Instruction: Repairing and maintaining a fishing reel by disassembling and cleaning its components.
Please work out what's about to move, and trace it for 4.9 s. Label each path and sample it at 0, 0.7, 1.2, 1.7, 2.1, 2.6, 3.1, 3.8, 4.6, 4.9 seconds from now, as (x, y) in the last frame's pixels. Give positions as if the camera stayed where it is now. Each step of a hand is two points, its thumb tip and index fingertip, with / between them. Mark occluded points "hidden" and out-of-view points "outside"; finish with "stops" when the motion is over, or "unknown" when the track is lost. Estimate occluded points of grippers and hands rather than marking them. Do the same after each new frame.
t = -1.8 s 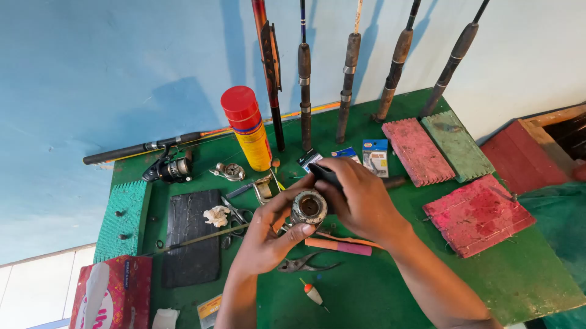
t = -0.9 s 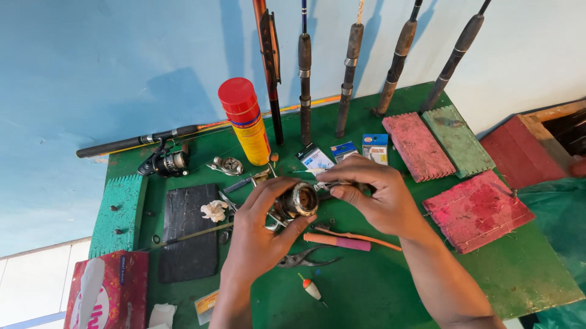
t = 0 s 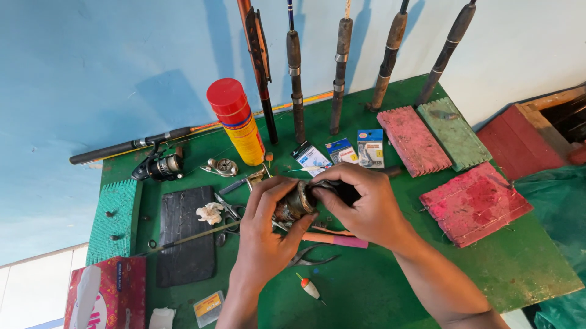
metal fishing reel spool: (296, 203) (306, 208) (307, 205) (302, 190) (296, 201) (301, 194) (287, 191) (289, 195) (295, 201) (293, 207)
folded dark sandpaper: (341, 191) (340, 207) (343, 201) (333, 183) (328, 202) (336, 183) (334, 184) (332, 221) (331, 226) (325, 227)
left hand: (311, 215)/(294, 183) (320, 226)/(311, 192) (319, 216)/(304, 189) (312, 194)/(301, 175) (308, 212)/(305, 187) (306, 202)/(308, 184) (294, 199)/(287, 166) (296, 198)/(288, 177) (301, 211)/(294, 193) (298, 216)/(290, 203)
right hand: (318, 188)/(315, 182) (321, 199)/(321, 194) (323, 191)/(323, 185) (320, 173)/(317, 170) (309, 186)/(311, 185) (319, 182)/(321, 184) (323, 192)/(311, 185) (307, 194)/(307, 194) (306, 193)/(310, 194) (303, 196)/(303, 194)

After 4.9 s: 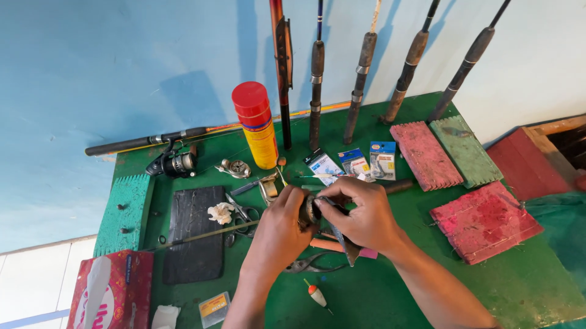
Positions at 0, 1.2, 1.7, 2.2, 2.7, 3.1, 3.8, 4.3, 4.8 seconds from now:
metal fishing reel spool: (308, 211) (312, 199) (318, 200) (325, 205) (324, 206) (321, 216) (317, 208) stops
folded dark sandpaper: (342, 233) (359, 197) (356, 208) (366, 241) (365, 242) (356, 218) (364, 202) (372, 228) (359, 198)
left hand: (312, 221)/(305, 207) (323, 208)/(314, 189) (314, 203)/(313, 185) (322, 205)/(322, 189) (322, 211)/(321, 192) (331, 228)/(325, 204) (330, 220)/(321, 199) (337, 219)/(333, 209) (336, 218)/(331, 204)
right hand: (321, 201)/(321, 199) (335, 192)/(337, 186) (336, 195)/(340, 199) (337, 201)/(341, 202) (340, 199)/(343, 202) (335, 207)/(337, 206) (343, 196)/(344, 193) (347, 203)/(347, 200) (341, 204)/(338, 196)

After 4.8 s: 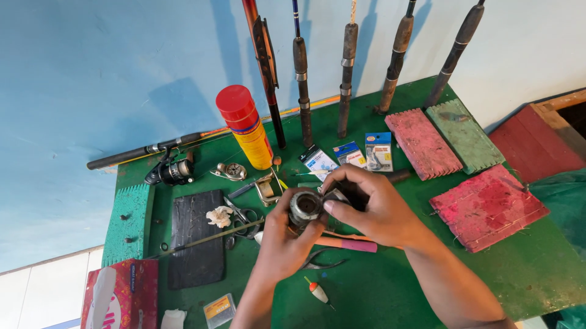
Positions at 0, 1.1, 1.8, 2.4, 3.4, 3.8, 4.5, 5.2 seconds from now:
metal fishing reel spool: (306, 207) (308, 204) (307, 201) (306, 202) (284, 198) (294, 199) (288, 194) (301, 204)
folded dark sandpaper: (345, 196) (349, 237) (339, 232) (342, 240) (339, 213) (341, 206) (343, 190) (346, 191)
left hand: (324, 217)/(319, 203) (307, 199)/(302, 186) (305, 205)/(306, 188) (305, 200)/(302, 185) (301, 205)/(277, 177) (306, 206)/(292, 183) (306, 204)/(287, 181) (306, 209)/(314, 185)
right hand: (327, 203)/(325, 195) (315, 201)/(328, 205) (319, 195)/(320, 197) (317, 199)/(325, 204) (321, 194)/(315, 190) (319, 198)/(319, 192) (323, 188)/(321, 188) (324, 191)/(320, 188)

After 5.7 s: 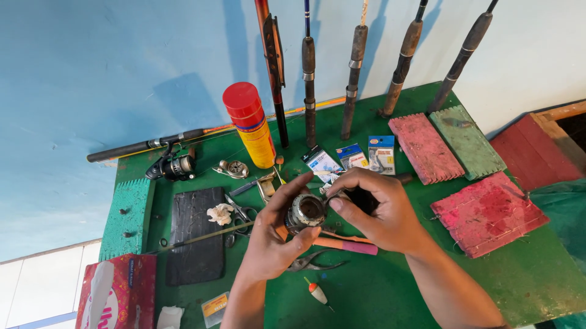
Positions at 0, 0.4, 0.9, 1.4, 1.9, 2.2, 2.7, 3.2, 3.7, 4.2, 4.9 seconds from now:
metal fishing reel spool: (306, 213) (305, 209) (311, 209) (306, 203) (310, 199) (314, 203) (303, 203) (307, 196) (306, 205) (313, 198) (303, 209)
folded dark sandpaper: (358, 199) (360, 229) (353, 222) (346, 197) (346, 195) (344, 198) (339, 191) (335, 192) (331, 203) (346, 196) (339, 205)
left hand: (318, 226)/(310, 175) (316, 219)/(305, 196) (320, 223)/(310, 198) (319, 217)/(309, 192) (315, 211)/(305, 174) (315, 212)/(315, 187) (309, 214)/(309, 187) (309, 206)/(304, 182) (311, 221)/(314, 190) (314, 205)/(313, 188) (310, 224)/(305, 194)
right hand: (334, 198)/(330, 195) (331, 198)/(334, 202) (330, 193)/(330, 195) (326, 193)/(323, 190) (327, 191)/(329, 185) (327, 192)/(326, 187) (316, 195)/(314, 190) (319, 184)/(316, 181) (316, 193)/(318, 193) (329, 189)/(331, 188) (319, 197)/(321, 195)

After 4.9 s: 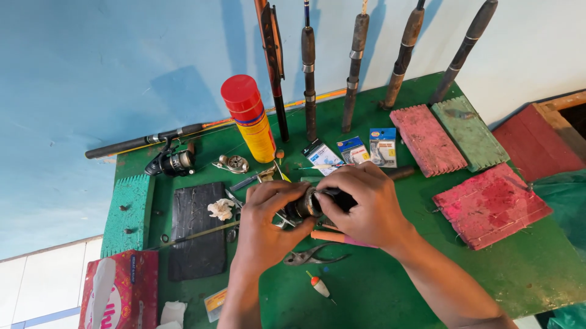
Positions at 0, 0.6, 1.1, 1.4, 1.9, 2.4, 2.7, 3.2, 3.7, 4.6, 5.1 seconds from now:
metal fishing reel spool: (304, 205) (297, 187) (290, 189) (289, 188) (296, 195) (293, 193) (291, 197) (295, 192) (294, 190) (311, 191) (310, 191)
folded dark sandpaper: (341, 200) (349, 189) (345, 187) (342, 188) (341, 228) (340, 212) (347, 204) (344, 192) (341, 222) (347, 223) (352, 225)
left hand: (312, 219)/(306, 189) (305, 199)/(284, 175) (297, 190)/(277, 186) (293, 185)/(282, 185) (286, 184)/(293, 195) (277, 187)/(295, 196) (282, 191)/(287, 206) (289, 187)/(294, 199) (287, 183)/(290, 188) (304, 186)/(308, 190) (310, 187)/(310, 189)
right hand: (320, 192)/(322, 190) (330, 182)/(328, 178) (323, 187)/(314, 181) (322, 194)/(315, 184) (314, 196)/(313, 195) (319, 183)/(307, 184) (334, 196)/(312, 182) (324, 199)/(315, 186) (317, 194)/(316, 189) (319, 185)/(321, 180) (321, 190)/(321, 187)

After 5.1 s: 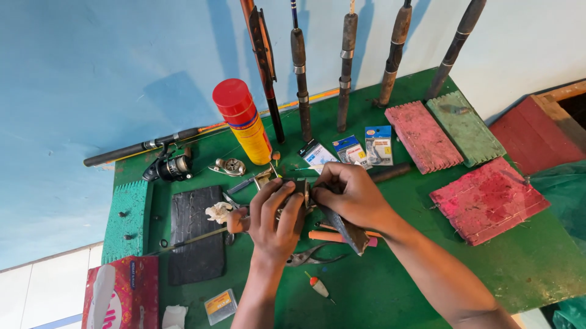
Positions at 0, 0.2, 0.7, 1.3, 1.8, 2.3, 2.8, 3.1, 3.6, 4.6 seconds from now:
metal fishing reel spool: (301, 195) (305, 194) (300, 188) (267, 190) (281, 194) (307, 194) (304, 191) (312, 194) stops
folded dark sandpaper: (345, 228) (343, 227) (329, 186) (337, 177) (350, 178) (346, 184) (354, 216) (357, 223) (339, 205) (336, 192)
left hand: (301, 191)/(301, 193) (309, 191)/(304, 188) (292, 186)/(296, 185) (277, 195)/(253, 178) (290, 201)/(274, 183) (305, 206)/(304, 183) (304, 194)/(301, 184) (306, 196)/(309, 190) (306, 193)/(305, 185) (311, 195)/(306, 186)
right hand: (313, 193)/(313, 190) (316, 187)/(315, 185) (312, 182)/(314, 180) (319, 174)/(319, 173) (330, 174)/(330, 170) (327, 187)/(327, 187) (325, 188)/(327, 189) (322, 187)/(327, 189) (320, 180)/(323, 184) (316, 182)/(318, 181)

